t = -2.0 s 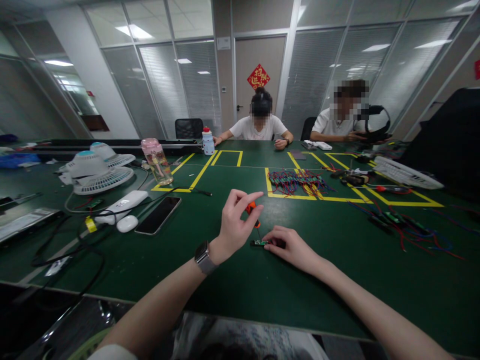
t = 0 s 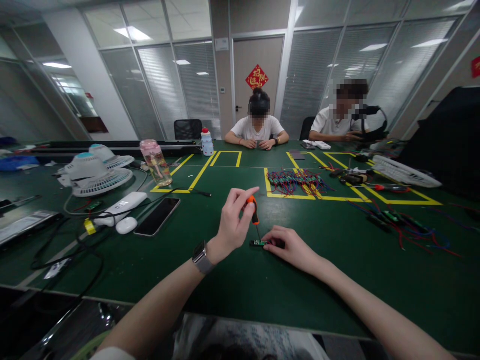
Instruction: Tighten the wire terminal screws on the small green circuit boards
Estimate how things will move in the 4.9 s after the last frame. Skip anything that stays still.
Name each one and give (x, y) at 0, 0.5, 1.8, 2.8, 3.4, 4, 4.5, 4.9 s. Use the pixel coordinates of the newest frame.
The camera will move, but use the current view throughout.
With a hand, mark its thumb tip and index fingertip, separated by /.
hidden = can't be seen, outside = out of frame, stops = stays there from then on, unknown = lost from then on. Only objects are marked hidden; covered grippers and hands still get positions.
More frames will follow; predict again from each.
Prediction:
left hand: (252, 203)/(259, 190) (250, 202)/(259, 191) (250, 204)/(259, 195) (252, 203)/(259, 191) (255, 203)/(258, 194) (269, 220)/(269, 195) (270, 219)/(271, 197) (248, 193)/(255, 191)

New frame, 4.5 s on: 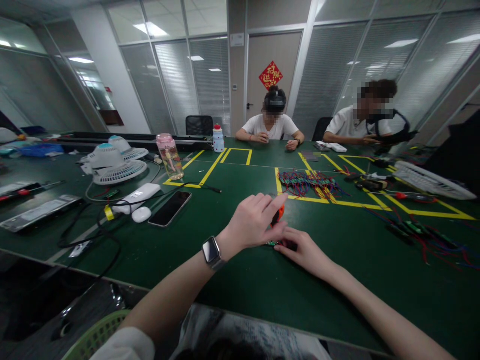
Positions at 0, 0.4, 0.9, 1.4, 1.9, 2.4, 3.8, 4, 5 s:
orange and black screwdriver: (277, 216) (264, 212) (274, 205) (272, 206) (275, 208) (278, 215) hidden hidden (269, 214)
left hand: (283, 219)/(286, 197) (261, 191)/(269, 190) (277, 215)/(285, 196) (279, 214)/(284, 196) (279, 215)/(287, 201) (286, 220)/(286, 202) (283, 216)/(287, 198) (283, 216)/(288, 197) (273, 200)/(278, 193)
right hand: (276, 246)/(273, 246) (276, 246)/(272, 246) (276, 247)/(273, 247) (277, 246)/(273, 246) (276, 246)/(273, 246) (276, 246)/(273, 246) (227, 286)/(212, 260) (229, 289)/(213, 263) (273, 248)/(273, 247)

